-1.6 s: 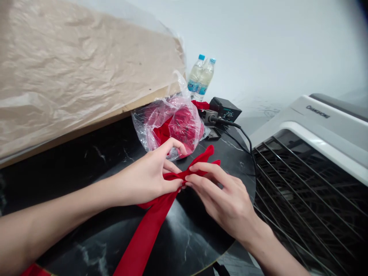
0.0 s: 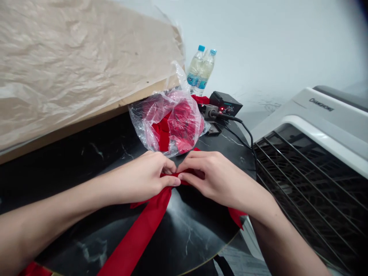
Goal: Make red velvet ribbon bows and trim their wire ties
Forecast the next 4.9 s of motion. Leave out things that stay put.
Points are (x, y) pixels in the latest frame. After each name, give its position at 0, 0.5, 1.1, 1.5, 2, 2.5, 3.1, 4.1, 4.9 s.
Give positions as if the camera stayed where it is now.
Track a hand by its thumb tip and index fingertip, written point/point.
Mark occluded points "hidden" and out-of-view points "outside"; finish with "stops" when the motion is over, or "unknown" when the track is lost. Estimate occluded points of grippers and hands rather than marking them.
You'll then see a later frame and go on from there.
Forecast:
red velvet bow: (177, 179) (185, 174) (185, 165) (185, 165) (183, 166) (184, 169) (185, 166) (192, 175) (186, 163)
left hand: (183, 179)/(174, 190) (188, 176)/(183, 181) (192, 168)/(189, 166) (190, 168)/(186, 168) (187, 167)/(184, 173) (190, 172)/(188, 175) (194, 162)/(176, 147) (193, 178)/(194, 174) (188, 166)/(187, 162)
right hand: (184, 174)/(177, 177) (195, 180)/(195, 179) (207, 177)/(206, 174) (194, 178)/(190, 183) (215, 219)/(221, 228) (194, 177)/(194, 178) (193, 176)/(189, 181) (193, 176)/(195, 179) (214, 115)/(214, 122)

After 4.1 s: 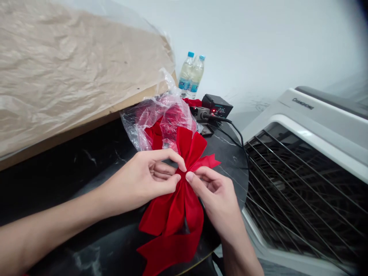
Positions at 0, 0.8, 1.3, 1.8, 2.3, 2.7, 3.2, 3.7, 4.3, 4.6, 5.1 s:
red velvet bow: (182, 176) (177, 165) (173, 162) (172, 161) (170, 163) stops
black soldering iron: (214, 118) (214, 118) (213, 114) (242, 139) (219, 173) (215, 174) (212, 174) (210, 174) (219, 181) (216, 188) (210, 184)
left hand: (182, 179)/(183, 175) (178, 168)/(177, 163) (173, 167)/(174, 159) (171, 166)/(173, 160) (169, 167)/(171, 163) (169, 168)/(172, 164) (171, 169)/(173, 165) (170, 170)/(173, 165) stops
right hand: (183, 177)/(186, 180) (205, 117)/(205, 124) (214, 115)/(215, 113) (246, 138)/(251, 139) (227, 173)/(229, 168) (217, 174)/(222, 170) (214, 175)/(220, 170) (208, 175)/(214, 172) (223, 182)/(226, 179) (207, 190)/(212, 187) (210, 186)/(209, 181)

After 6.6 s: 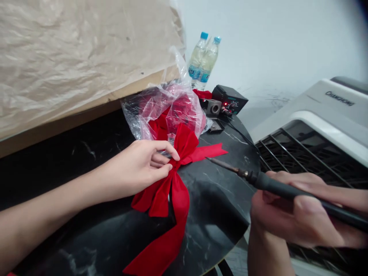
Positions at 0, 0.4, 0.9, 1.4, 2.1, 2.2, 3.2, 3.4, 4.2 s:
red velvet bow: (175, 165) (175, 165) (169, 152) (162, 147) hidden hidden hidden hidden (17, 275)
black soldering iron: (282, 189) (291, 134) (262, 114) (233, 109) (223, 110) stops
left hand: (175, 170)/(177, 164) (175, 165)/(172, 162) (170, 152)/(166, 151) (163, 147)/(158, 143) unknown
right hand: (296, 188)/(280, 192) (292, 133)/(304, 134) (254, 113)/(260, 116) (222, 109)/(223, 109) (218, 118)/(218, 118) (219, 126)/(219, 126) unknown

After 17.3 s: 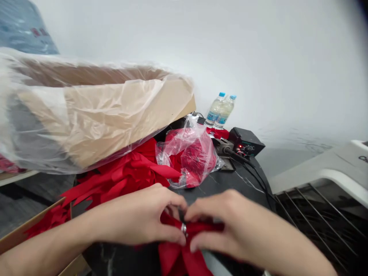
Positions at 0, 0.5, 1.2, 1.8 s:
red velvet bow with silver wire tie: (184, 230) (178, 205) (168, 200) (169, 206)
small red velvet strip: hidden hidden (202, 154) (181, 161)
right hand: (199, 226)/(199, 218) (180, 173)/(175, 164) (198, 157)/(198, 154) (187, 169)/(184, 165)

